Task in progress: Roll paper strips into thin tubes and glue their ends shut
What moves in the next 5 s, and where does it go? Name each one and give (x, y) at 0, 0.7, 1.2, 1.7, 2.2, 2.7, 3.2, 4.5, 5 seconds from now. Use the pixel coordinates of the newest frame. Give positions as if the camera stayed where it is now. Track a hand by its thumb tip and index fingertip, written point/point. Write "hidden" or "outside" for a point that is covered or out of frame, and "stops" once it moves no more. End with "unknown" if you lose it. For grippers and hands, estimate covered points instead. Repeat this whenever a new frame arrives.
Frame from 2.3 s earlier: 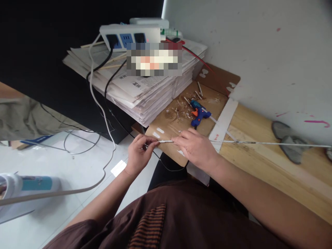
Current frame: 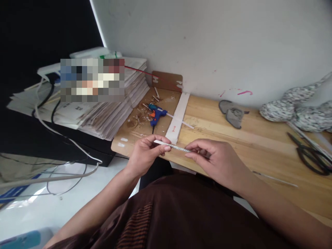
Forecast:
thin rolled paper tube: (228, 165) outside outside outside outside outside stops
long white printed paper strip: (177, 119) (177, 119) (177, 119) (177, 119) (177, 119) (177, 119) (180, 120) (273, 106) outside
left hand: (172, 147)/(169, 143) (198, 149)/(195, 143) unknown
right hand: (188, 153)/(185, 152) (241, 155)/(231, 154) outside/(331, 148) (314, 138)/(311, 139) (292, 125)/(294, 128) (207, 145)/(205, 149) (188, 131)/(183, 137) (312, 94)/(302, 95) outside

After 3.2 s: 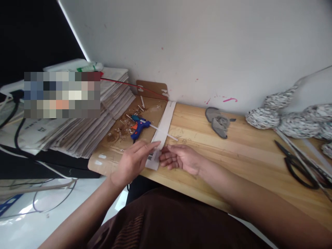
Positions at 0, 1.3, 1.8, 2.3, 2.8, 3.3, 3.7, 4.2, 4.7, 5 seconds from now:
long white printed paper strip: (162, 131) (251, 119) outside (228, 131) (206, 143) (203, 138) (203, 137) (189, 132) (179, 114) (179, 121)
left hand: (149, 153)/(160, 143) (170, 144)/(169, 145) (191, 137)/(194, 140) (221, 124)/(218, 125) (224, 125)/(214, 139) (213, 136)/(206, 138) (214, 137)/(210, 139) (203, 130)/(200, 131) (185, 115)/(186, 110) (185, 117)/(186, 114)
right hand: (167, 146)/(162, 153) (280, 114)/(271, 113) outside (240, 131)/(236, 135) (213, 145)/(215, 150) (218, 140)/(213, 144) (217, 140)/(217, 146) (219, 138)/(214, 136) (221, 122)/(222, 123) (212, 135)/(208, 138)

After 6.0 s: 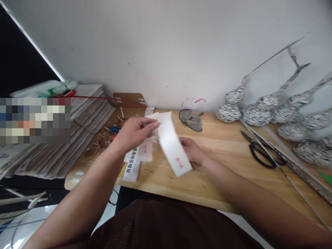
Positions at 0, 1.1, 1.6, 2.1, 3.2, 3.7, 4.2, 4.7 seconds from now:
long white printed paper strip: (170, 142) (190, 131) (188, 130) (187, 133) (185, 134) (183, 134) (179, 141) (179, 163)
long white printed paper strip: (147, 144) (135, 138) (138, 93) (128, 77) (130, 140) (135, 139) (133, 147) (133, 147)
left hand: (161, 124)/(161, 123) (143, 126)/(144, 120) (131, 71)/(134, 66) (128, 56)/(131, 49) (137, 137)/(141, 130) (141, 133)/(145, 129) (173, 141)/(176, 147) (191, 230)/(193, 216)
right hand: (170, 143)/(172, 147) (182, 132)/(182, 130) (180, 133)/(181, 128) (179, 134)/(178, 132) (178, 137)/(178, 134) (176, 139)/(178, 140) (177, 143)/(177, 145) (174, 141)/(175, 139)

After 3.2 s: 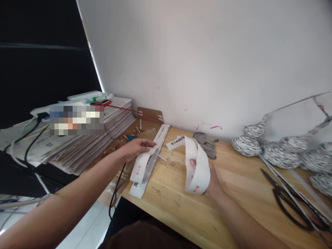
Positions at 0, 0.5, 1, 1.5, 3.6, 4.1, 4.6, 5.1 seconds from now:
long white printed paper strip: (199, 159) (197, 158) (193, 165) (191, 190) (177, 191) (176, 191) (192, 188) (190, 187)
long white printed paper strip: (147, 154) (151, 153) (166, 144) stops
left hand: (152, 151)/(156, 145) (156, 148)/(160, 144) (189, 164)/(189, 171) outside (147, 242)/(141, 247) (193, 165)/(193, 163) (194, 145)/(198, 147) (196, 151)/(200, 153)
right hand: (191, 161)/(191, 157) (189, 162)/(191, 163) (190, 166)/(189, 168) (188, 164)/(188, 162) (186, 164)/(179, 165) (183, 167)/(180, 174) (209, 149)/(211, 142) (206, 144)/(210, 147)

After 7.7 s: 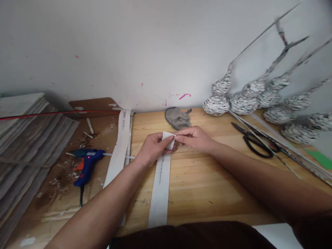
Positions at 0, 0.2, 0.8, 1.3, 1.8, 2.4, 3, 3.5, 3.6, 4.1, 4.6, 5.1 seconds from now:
left hand: (177, 137)/(178, 140) (177, 137)/(178, 140) (176, 137)/(177, 142) (175, 136)/(179, 141) (176, 138)/(178, 142) (177, 138)/(179, 140) (178, 139)/(179, 143) (177, 136)/(177, 139) (177, 137)/(177, 139) (178, 144)/(176, 144) (179, 142)/(178, 146) (180, 139)/(180, 141)
right hand: (175, 138)/(170, 141) (176, 137)/(170, 139) (175, 137)/(172, 139) (176, 134)/(174, 137) (175, 134)/(176, 138) (176, 134)/(172, 136) (174, 134)/(177, 138) (176, 136)/(174, 135) (175, 137)/(174, 136) (174, 137)/(176, 137) stops

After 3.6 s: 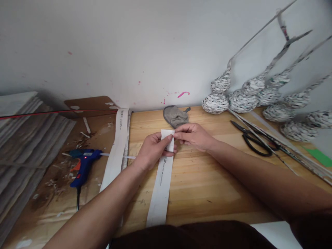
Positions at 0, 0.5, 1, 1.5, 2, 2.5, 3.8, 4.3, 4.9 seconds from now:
left hand: (175, 136)/(176, 138) (176, 143)/(174, 143) (177, 141)/(176, 145) (178, 138)/(179, 140) (178, 138)/(179, 140) (175, 136)/(179, 138) (176, 139)/(178, 139) (176, 139)/(180, 141) (175, 137)/(179, 140)

